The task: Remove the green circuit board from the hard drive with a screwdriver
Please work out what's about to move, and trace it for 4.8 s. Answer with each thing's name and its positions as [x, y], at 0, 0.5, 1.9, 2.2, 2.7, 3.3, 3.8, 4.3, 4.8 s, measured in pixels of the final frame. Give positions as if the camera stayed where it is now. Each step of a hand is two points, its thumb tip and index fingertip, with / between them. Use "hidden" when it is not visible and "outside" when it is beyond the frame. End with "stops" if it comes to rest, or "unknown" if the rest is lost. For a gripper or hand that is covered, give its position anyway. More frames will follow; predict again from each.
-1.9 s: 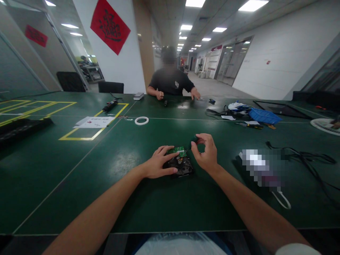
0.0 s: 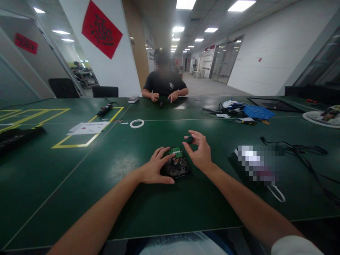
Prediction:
hard drive with green circuit board: [175, 163] [174, 163] hidden [174, 163] [174, 163] [174, 163] [172, 161] [171, 159] [169, 157]
green-handled screwdriver: [189, 141] [189, 141] [188, 141] [187, 142] [188, 142] [199, 144] [202, 149] [200, 147] [188, 153]
right hand: [185, 144]/[191, 134] [187, 143]/[192, 135] [186, 144]/[188, 136] [187, 143]/[188, 136] [185, 144]/[190, 136] [191, 139]/[195, 144] [198, 154]/[199, 153] [197, 150]/[197, 151] [182, 155]/[182, 155]

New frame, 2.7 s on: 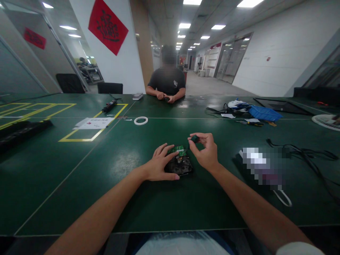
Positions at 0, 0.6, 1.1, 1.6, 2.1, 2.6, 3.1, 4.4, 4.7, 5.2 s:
hard drive with green circuit board: [178, 161] [178, 161] [177, 159] [176, 157] stops
green-handled screwdriver: [194, 140] [205, 144] [206, 148] [205, 147] [192, 151] [191, 152] [191, 152] [199, 144] [199, 144] [196, 144]
left hand: [177, 180]/[180, 152] [182, 179]/[183, 153] [188, 171]/[182, 155] [182, 170]/[181, 156] [174, 169]/[177, 156] [171, 169]/[176, 157] stops
right hand: [191, 142]/[196, 135] [197, 138]/[201, 143] [203, 153]/[203, 152] [202, 150]/[202, 151] [187, 154]/[186, 154] [183, 158]/[185, 157] [184, 158]/[186, 157] [203, 133]/[202, 142] [202, 135]/[201, 143] [201, 135]/[195, 143]

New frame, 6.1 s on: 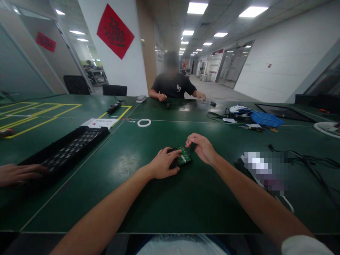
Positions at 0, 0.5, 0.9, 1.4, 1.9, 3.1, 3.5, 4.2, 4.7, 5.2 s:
green-handled screwdriver: [192, 147] [195, 148] [197, 146] [201, 145] [203, 145] [201, 146] [198, 145] [198, 148] stops
right hand: [192, 139]/[191, 143] [200, 140]/[195, 143] [201, 139]/[197, 140] [205, 138]/[200, 140] [206, 139]/[203, 141] [204, 138]/[201, 146] [203, 138]/[195, 140] [200, 141]/[196, 141] [200, 139]/[194, 137] [197, 140]/[195, 141]

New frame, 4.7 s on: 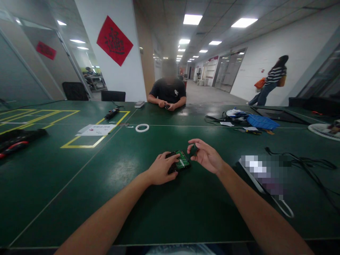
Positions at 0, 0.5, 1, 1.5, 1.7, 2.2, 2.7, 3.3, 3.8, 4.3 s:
right hand: [196, 144]/[191, 142] [194, 145]/[192, 146] [194, 143]/[191, 149] [194, 144]/[190, 147] [194, 144]/[193, 148] [196, 142]/[192, 148] [194, 144]/[191, 148] [197, 144]/[193, 149] [196, 144]/[192, 149] [195, 145]/[191, 147]

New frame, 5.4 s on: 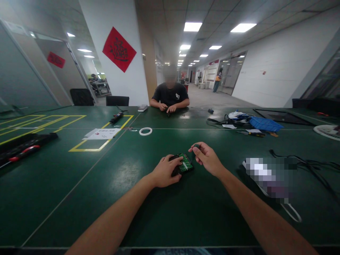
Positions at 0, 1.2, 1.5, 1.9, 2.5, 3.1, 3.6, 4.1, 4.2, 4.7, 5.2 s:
green-handled screwdriver: [195, 152] [197, 150] [195, 150] [196, 151] [213, 148] [207, 156] [193, 162] [192, 164] [193, 161] [192, 164] [192, 164]
left hand: [179, 178]/[185, 158] [179, 177]/[185, 158] [179, 177]/[185, 158] [178, 177]/[184, 158] [178, 175]/[182, 163] [183, 176]/[182, 159] [179, 177]/[182, 157] [179, 177]/[183, 165] stops
right hand: [194, 147]/[193, 147] [194, 152]/[194, 140] [193, 153]/[192, 141] [193, 153]/[196, 140] [209, 148]/[208, 149] [205, 158]/[205, 159] [189, 165]/[188, 164] [188, 165]/[186, 164] [190, 162]/[188, 162] [187, 164]/[186, 164] [187, 164]/[186, 165]

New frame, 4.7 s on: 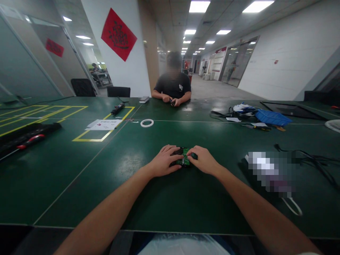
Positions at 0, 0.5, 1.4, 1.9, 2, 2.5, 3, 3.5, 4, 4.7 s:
green-handled screwdriver: [194, 156] [194, 156] [195, 155] [194, 156] [195, 153] [193, 156] [194, 155] [204, 139] [197, 141] [195, 143]
left hand: [180, 167]/[184, 158] [180, 167]/[185, 157] [180, 167]/[185, 157] [180, 167]/[184, 158] [180, 167]/[184, 157] [180, 167]/[184, 158] [180, 167]/[184, 158] [180, 168]/[182, 149] [179, 166]/[183, 153] [178, 166]/[183, 154]
right hand: [188, 156]/[188, 156] [189, 157]/[188, 157] [189, 156]/[189, 157] [189, 157]/[190, 157] [190, 155]/[190, 155] [188, 157]/[187, 158] [189, 156]/[189, 157] [201, 139]/[205, 128] [196, 146]/[197, 133] [194, 147]/[198, 134]

